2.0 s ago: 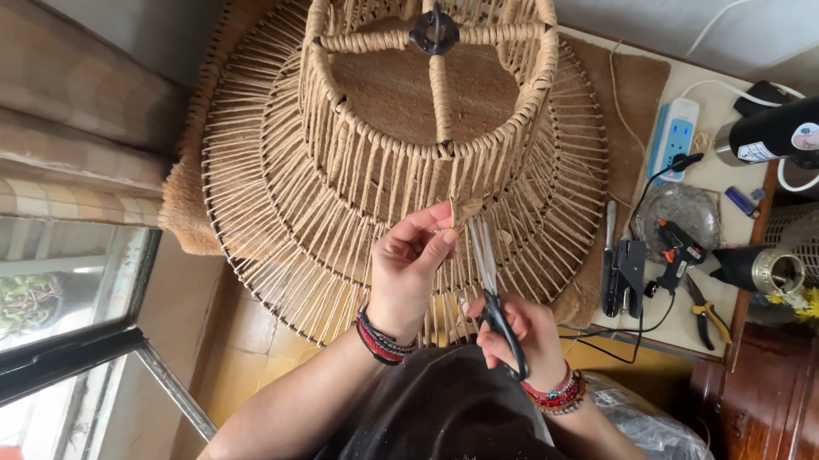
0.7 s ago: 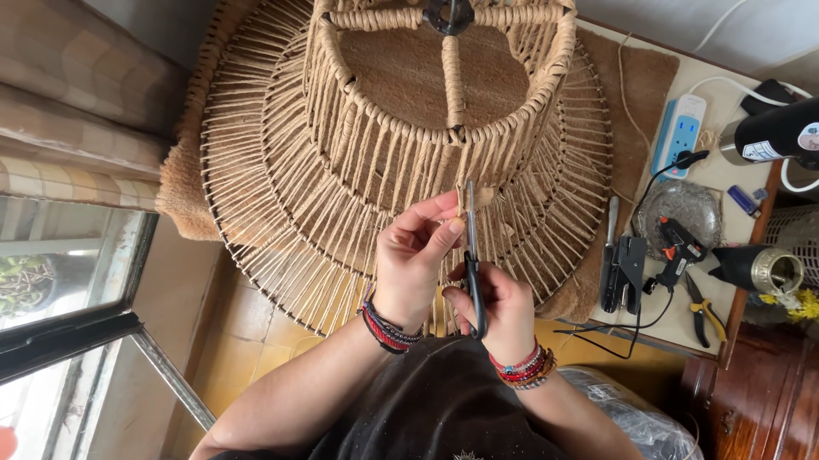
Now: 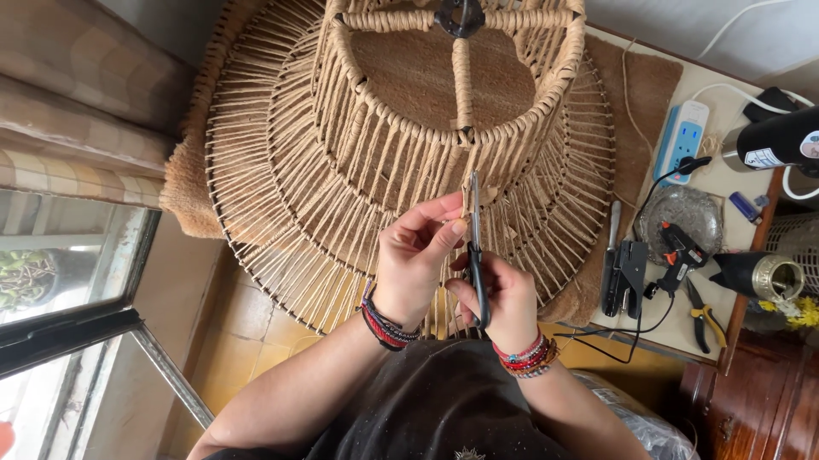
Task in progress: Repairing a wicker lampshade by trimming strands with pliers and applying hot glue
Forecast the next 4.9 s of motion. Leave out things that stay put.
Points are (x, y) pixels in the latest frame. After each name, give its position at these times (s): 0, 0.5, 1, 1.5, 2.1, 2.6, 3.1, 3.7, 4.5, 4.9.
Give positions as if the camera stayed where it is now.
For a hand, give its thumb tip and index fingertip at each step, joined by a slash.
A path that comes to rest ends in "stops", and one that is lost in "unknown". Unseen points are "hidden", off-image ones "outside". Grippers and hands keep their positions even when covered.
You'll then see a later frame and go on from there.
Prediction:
black-handled scissors: (476, 252) (476, 252) (473, 248) (474, 238) (477, 263) (495, 272) (504, 276) (535, 284) (666, 346) (676, 319)
left hand: (467, 223)/(462, 197) (466, 222)/(461, 197) (466, 225)/(461, 200) (466, 225)/(461, 199) (448, 217)/(439, 191) (479, 208)/(471, 207) (478, 219)/(471, 215) (521, 277)/(520, 268) (670, 339)/(674, 308) (669, 290)/(658, 261)
right hand: (446, 284)/(455, 270) (444, 284)/(453, 269) (447, 283)/(455, 270) (442, 274)/(455, 266) (449, 295)/(457, 274) (465, 301)/(473, 283) (476, 305)/(483, 288) (503, 307)/(512, 289) (652, 366)/(668, 358) (667, 344)/(677, 332)

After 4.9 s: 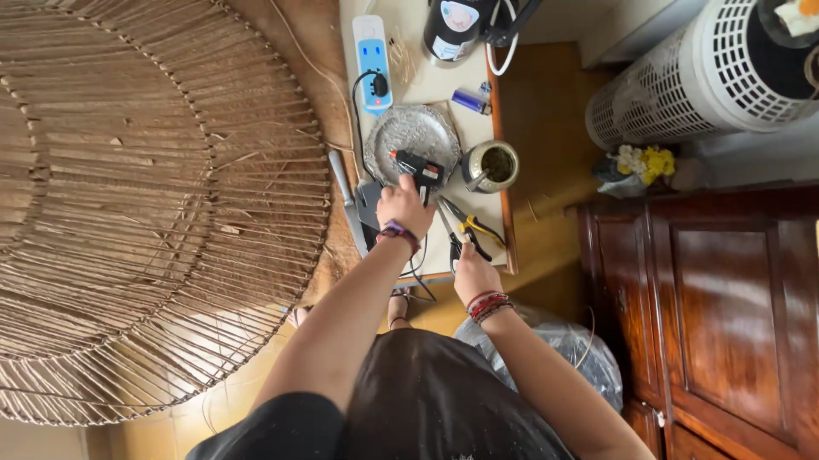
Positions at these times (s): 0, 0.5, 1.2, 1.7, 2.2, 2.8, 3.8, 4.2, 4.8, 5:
black and orange hot glue gun: (421, 171) (435, 194) (210, 263) (51, 295) outside outside outside outside outside outside
left hand: (432, 214)/(410, 190) (440, 245)/(421, 212) (152, 367)/(143, 322) outside outside outside outside outside outside outside
right hand: (459, 265)/(467, 249) (419, 217)/(422, 213) (227, 291)/(222, 297) (83, 313)/(85, 300) outside/(2, 327) outside outside outside outside outside

